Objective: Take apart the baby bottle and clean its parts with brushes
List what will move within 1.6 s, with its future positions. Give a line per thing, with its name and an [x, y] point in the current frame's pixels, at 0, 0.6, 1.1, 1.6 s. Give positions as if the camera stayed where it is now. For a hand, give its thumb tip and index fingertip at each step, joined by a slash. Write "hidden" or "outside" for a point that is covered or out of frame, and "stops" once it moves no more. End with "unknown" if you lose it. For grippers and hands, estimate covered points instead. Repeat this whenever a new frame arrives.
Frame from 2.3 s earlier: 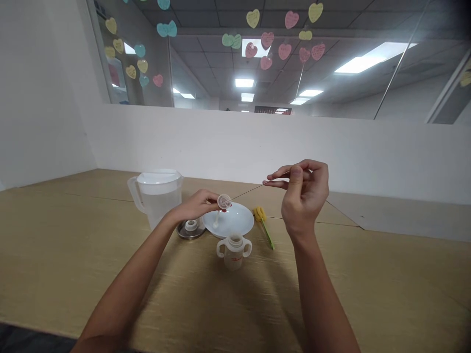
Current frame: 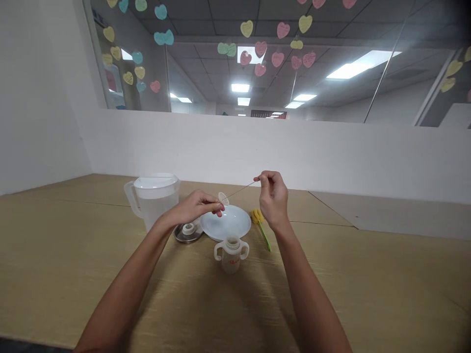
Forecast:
thin wire straw brush: [243, 188] [335, 172] [252, 213] [235, 220]
clear bottle straw with round disc: [223, 200] [203, 187] [215, 198] [220, 208]
left hand: [224, 206]/[223, 216] [206, 192]/[207, 197] [217, 202]/[210, 210] [219, 210]/[214, 216]
right hand: [263, 177]/[260, 180] [382, 185]/[379, 185] [273, 200]/[272, 203] [258, 204]/[257, 200]

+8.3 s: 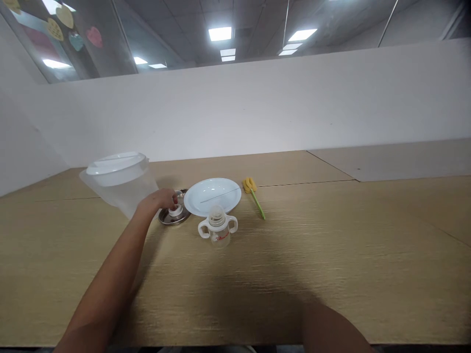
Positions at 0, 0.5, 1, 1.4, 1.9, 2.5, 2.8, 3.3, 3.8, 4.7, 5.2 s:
white screw collar with nipple: hidden [171, 194] [182, 193] [176, 187] [175, 195] [182, 195] [182, 195] [178, 193] [180, 190] [172, 189] [181, 184]

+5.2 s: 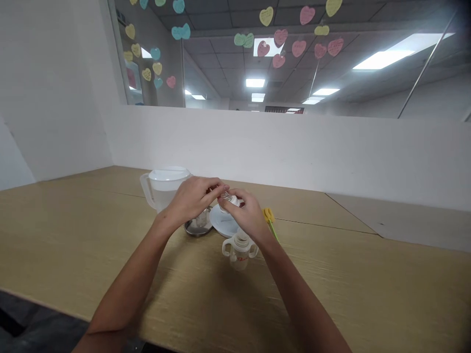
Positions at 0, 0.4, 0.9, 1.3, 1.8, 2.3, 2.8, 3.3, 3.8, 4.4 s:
white screw collar with nipple: [231, 200] [235, 200] [237, 199] [239, 199] [236, 201] [225, 211] [246, 217] [245, 231] [244, 237] [242, 239]
left hand: [227, 186]/[226, 195] [232, 194]/[235, 194] [239, 193]/[228, 196] [241, 192]/[235, 196] [238, 190]/[237, 195] [238, 190]/[217, 197] [229, 238]/[234, 225] [230, 255]/[237, 238] stops
right hand: [220, 199]/[221, 197] [226, 197]/[227, 193] [232, 196]/[224, 190] [233, 195]/[226, 191] [236, 193]/[229, 191] [223, 206]/[220, 208] [248, 215]/[241, 209] [248, 230]/[245, 226] [249, 236]/[241, 234] [247, 234]/[242, 233]

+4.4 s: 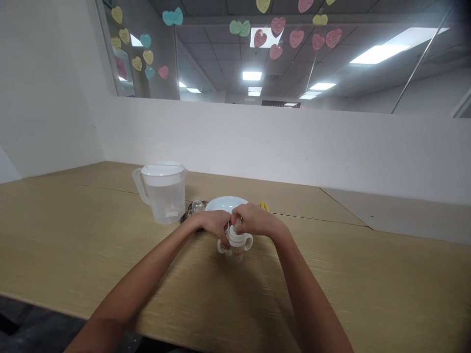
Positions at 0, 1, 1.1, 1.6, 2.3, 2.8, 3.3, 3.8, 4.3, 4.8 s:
left hand: [228, 248]/[232, 235] [230, 250]/[236, 234] [229, 251]/[235, 234] [230, 251]/[229, 236] [230, 251]/[231, 236] [229, 251]/[230, 238] [231, 254]/[233, 238] [230, 252]/[237, 236] [216, 205]/[220, 192] [199, 211]/[203, 207]
right hand: [242, 229]/[237, 229] [236, 232]/[239, 227] [241, 232]/[240, 228] [240, 231]/[239, 227] [237, 234]/[239, 225] [231, 230]/[240, 223] [235, 242]/[238, 230] [234, 239]/[236, 230] [232, 228]/[243, 220] [240, 223]/[244, 212]

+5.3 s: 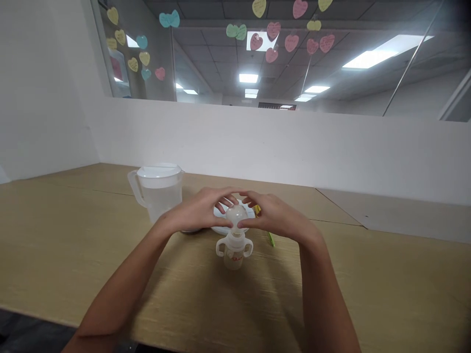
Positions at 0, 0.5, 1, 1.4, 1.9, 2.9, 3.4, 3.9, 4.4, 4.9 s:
clear dome bottle cap: [236, 214] [236, 223] [236, 228] stops
left hand: [233, 223]/[244, 193] [236, 234]/[234, 216] [235, 237]/[229, 222] [235, 236]/[226, 222] [233, 233]/[222, 222] [231, 207]/[223, 212] [229, 211]/[222, 214] [232, 205]/[232, 206] [231, 253]/[244, 227] [233, 252]/[247, 223]
right hand: [239, 223]/[237, 201] [241, 235]/[235, 219] [242, 240]/[240, 228] [241, 241]/[238, 226] [241, 241]/[234, 220] unknown

